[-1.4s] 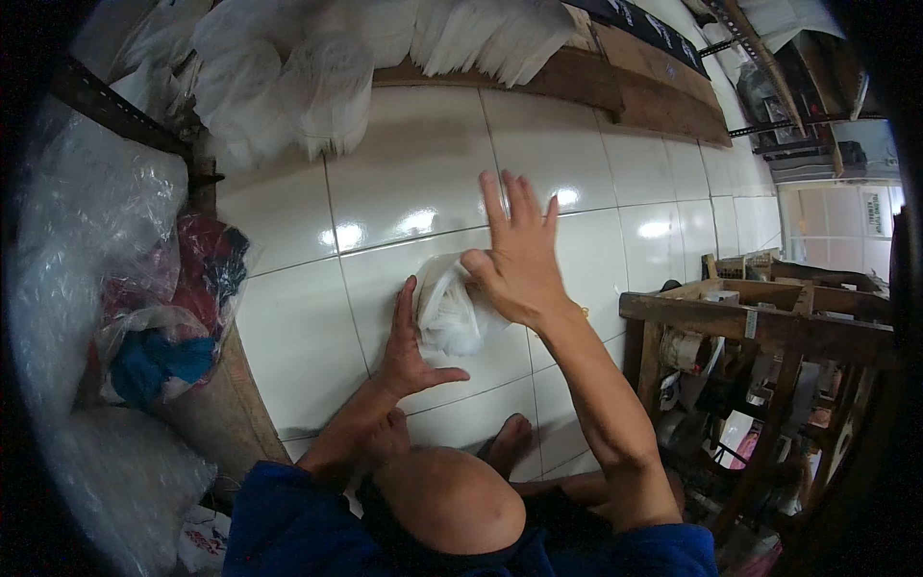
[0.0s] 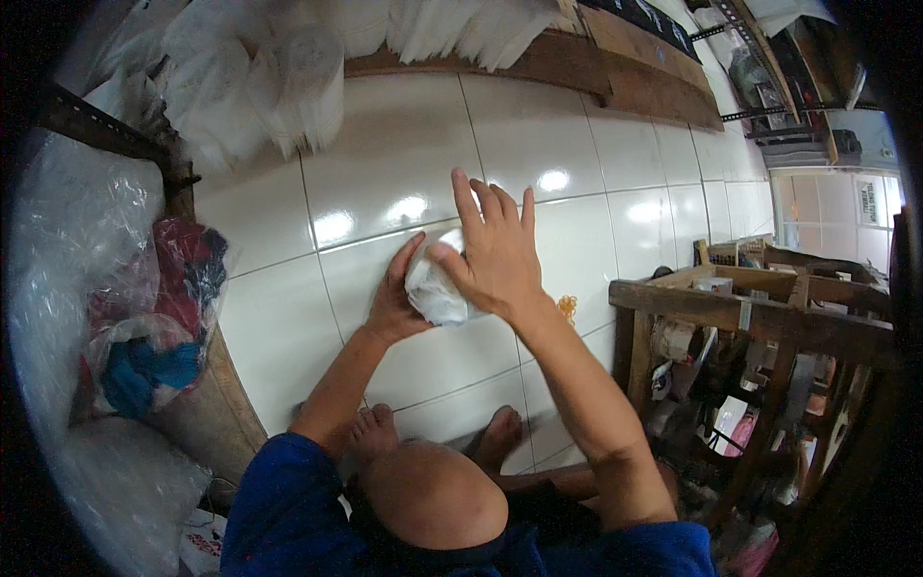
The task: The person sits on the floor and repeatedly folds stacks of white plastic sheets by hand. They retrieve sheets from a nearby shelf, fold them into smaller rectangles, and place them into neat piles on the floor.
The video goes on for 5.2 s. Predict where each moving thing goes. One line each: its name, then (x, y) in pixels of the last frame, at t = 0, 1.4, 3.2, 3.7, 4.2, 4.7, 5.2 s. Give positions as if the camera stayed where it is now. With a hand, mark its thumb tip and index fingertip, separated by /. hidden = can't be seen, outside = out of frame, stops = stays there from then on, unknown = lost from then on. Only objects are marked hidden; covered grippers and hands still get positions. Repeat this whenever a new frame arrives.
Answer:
rolled bundle of white plastic sheets: (438, 281) (468, 265) (458, 273) (461, 270) (457, 275) (446, 283) (450, 280)
left hand: (451, 322)/(418, 239) (456, 318)/(476, 273) (458, 322)/(484, 288) (449, 324)/(471, 298) (457, 319)/(471, 306) (444, 328)/(461, 313) (456, 328)/(475, 312)
right hand: (425, 249)/(465, 173) (509, 285)/(513, 274) (518, 287)/(509, 279) (501, 286)/(507, 276) (479, 292)/(476, 272) (464, 301)/(424, 232) (484, 298)/(457, 240)

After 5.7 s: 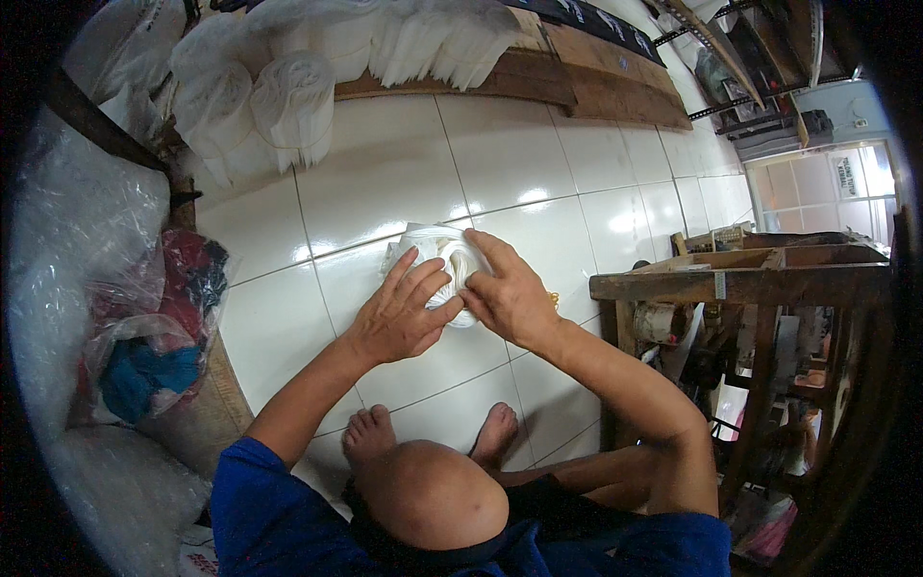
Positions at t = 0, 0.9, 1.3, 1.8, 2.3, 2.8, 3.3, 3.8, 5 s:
rolled bundle of white plastic sheets: (440, 271) (439, 270) (425, 275) (422, 261) (425, 265) (429, 269) (452, 274) (408, 159) (367, 118)
left hand: (437, 325)/(459, 302) (439, 326)/(456, 290) (439, 327)/(395, 236) (437, 313)/(407, 238) (427, 315)/(408, 245) (431, 322)/(407, 240) (432, 317)/(412, 242) (417, 212)/(373, 167) (366, 324)/(352, 298)
right hand: (468, 296)/(476, 286) (459, 299)/(465, 275) (399, 283)/(428, 204) (398, 296)/(424, 207) (412, 275)/(439, 211) (425, 267)/(461, 185) (527, 237)/(522, 210) (444, 132)/(439, 131) (336, 110)/(348, 63)

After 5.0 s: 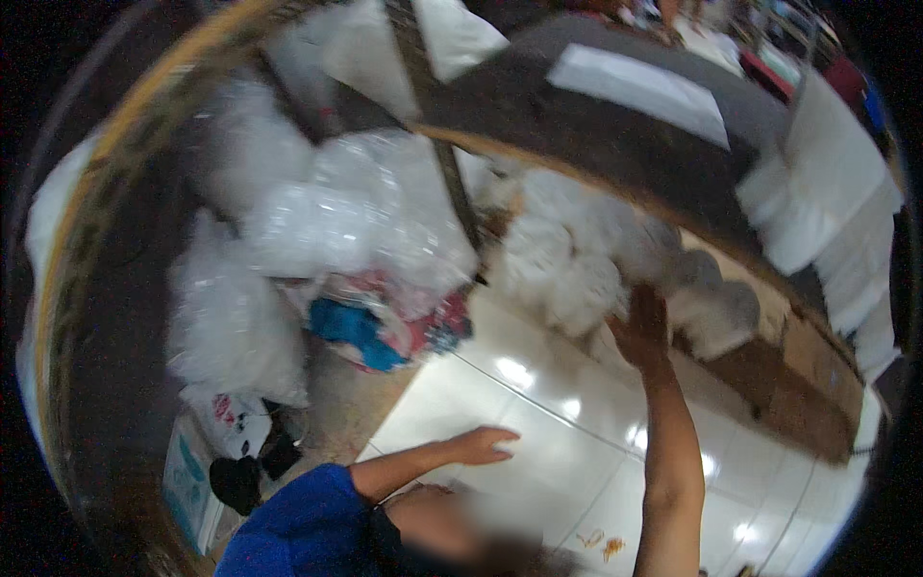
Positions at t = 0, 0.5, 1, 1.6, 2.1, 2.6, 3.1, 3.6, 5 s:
stack of white plastic sheets: hidden (67, 235) (67, 235) (59, 242) (62, 227) (53, 223) hidden (48, 195) (52, 192)
left hand: (509, 453)/(517, 432) (250, 514)/(252, 489) unknown
right hand: (612, 314)/(641, 284) (541, 375)/(546, 356) unknown

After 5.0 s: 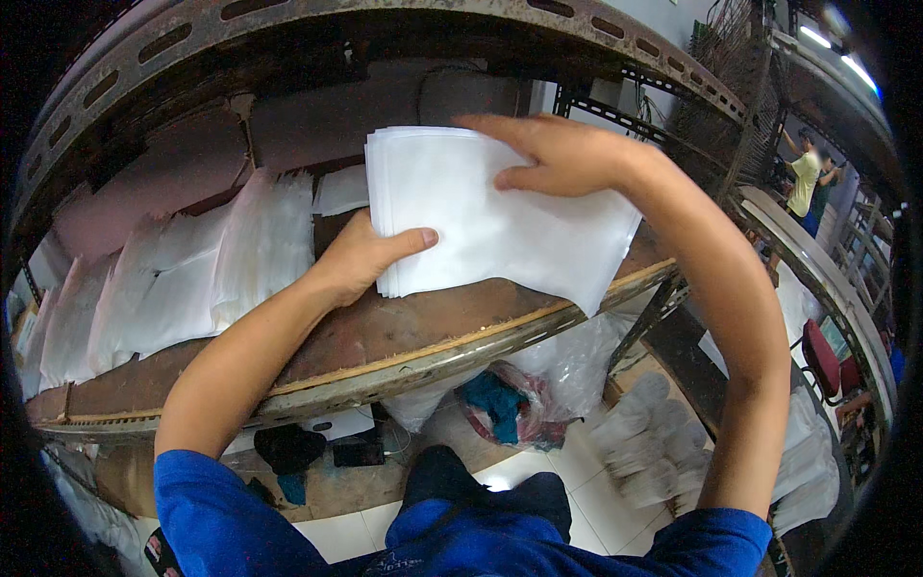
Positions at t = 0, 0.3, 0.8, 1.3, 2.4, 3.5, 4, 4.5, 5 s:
stack of white plastic sheets: (493, 216) (504, 215) (486, 220) (508, 223) (645, 391) (598, 452) (586, 475) (602, 503) (586, 523)
left hand: (434, 229)/(427, 214) (425, 229)/(427, 229) (435, 246)/(430, 228) (448, 232)/(437, 215) (642, 322)/(665, 276) (585, 416)/(596, 397) (577, 451)/(587, 436) (577, 496)/(579, 490) (559, 527)/(565, 516)
right hand: (506, 181)/(469, 116) (539, 161)/(536, 133) (507, 175)/(492, 113) (538, 187)/(521, 164) (672, 491)/(706, 479) (625, 496)/(665, 455) (606, 495)/(614, 486) (635, 521)/(636, 518) (597, 541)/(611, 518)

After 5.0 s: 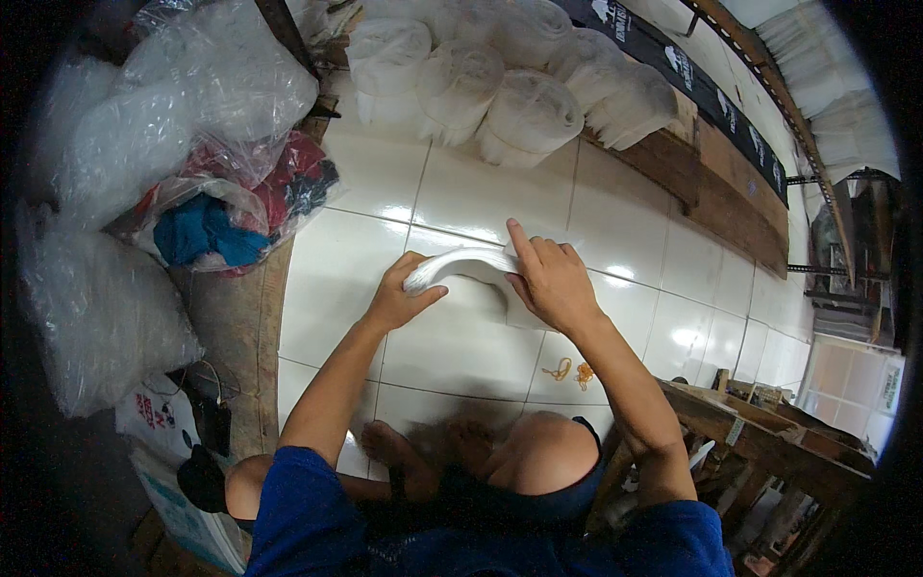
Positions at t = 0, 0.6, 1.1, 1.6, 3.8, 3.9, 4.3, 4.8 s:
stack of white plastic sheets: (473, 267) (467, 275) (490, 287) (489, 303) (487, 361) (485, 357) (466, 321) (477, 317)
left hand: (445, 291)/(439, 264) (433, 291)/(425, 272) (432, 301)/(437, 280) (445, 327)/(445, 300) (463, 351)/(479, 335) (462, 349)/(476, 334) (438, 326)/(449, 312) (434, 311)/(446, 296)
right hand: (517, 278)/(506, 230) (477, 273)/(458, 231) (527, 294)/(517, 275) (521, 313)/(527, 310) (537, 392)/(548, 346) (536, 385)/(544, 343) (511, 355)/(507, 334) (509, 355)/(509, 335)

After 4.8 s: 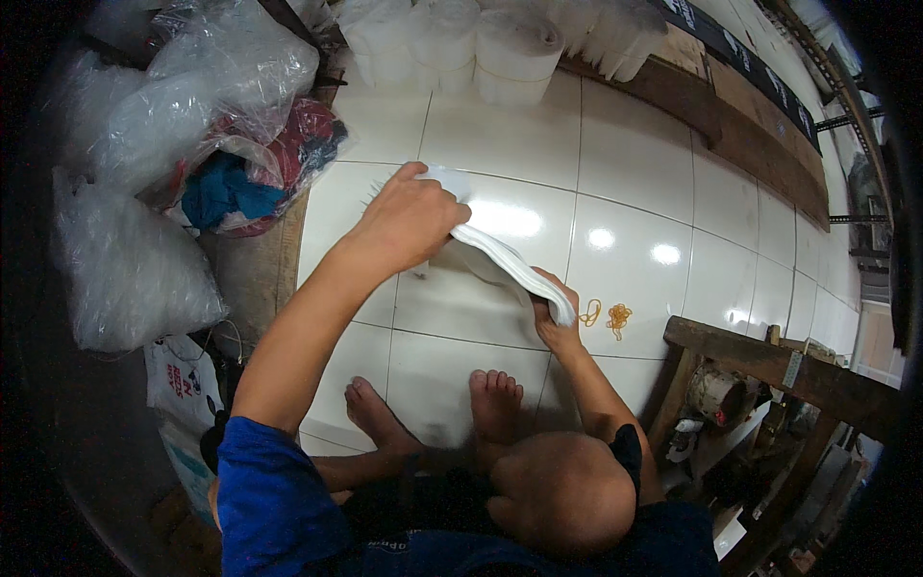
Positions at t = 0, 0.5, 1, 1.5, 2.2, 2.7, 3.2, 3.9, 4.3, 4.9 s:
stack of white plastic sheets: (483, 247) (484, 247) (496, 240) (591, 281) (624, 338) (636, 258) (612, 314) (621, 269) (618, 247) (634, 242)
left hand: (433, 238)/(445, 221) (439, 238)/(451, 225) (445, 250)/(462, 219) (498, 334)/(520, 235) (460, 225)/(509, 206) (447, 211)/(527, 207) (550, 315)/(568, 219) (506, 211)/(556, 220) (569, 199)/(560, 193) (629, 219)/(596, 171)
right hand: (525, 293)/(524, 271) (521, 288)/(525, 268) (551, 277)/(553, 252) (686, 277)/(692, 245) (761, 345)/(778, 297) (728, 250)/(726, 242) (690, 330)/(680, 306) (692, 248)/(691, 256) (671, 245)/(668, 256) (666, 261)/(666, 272)

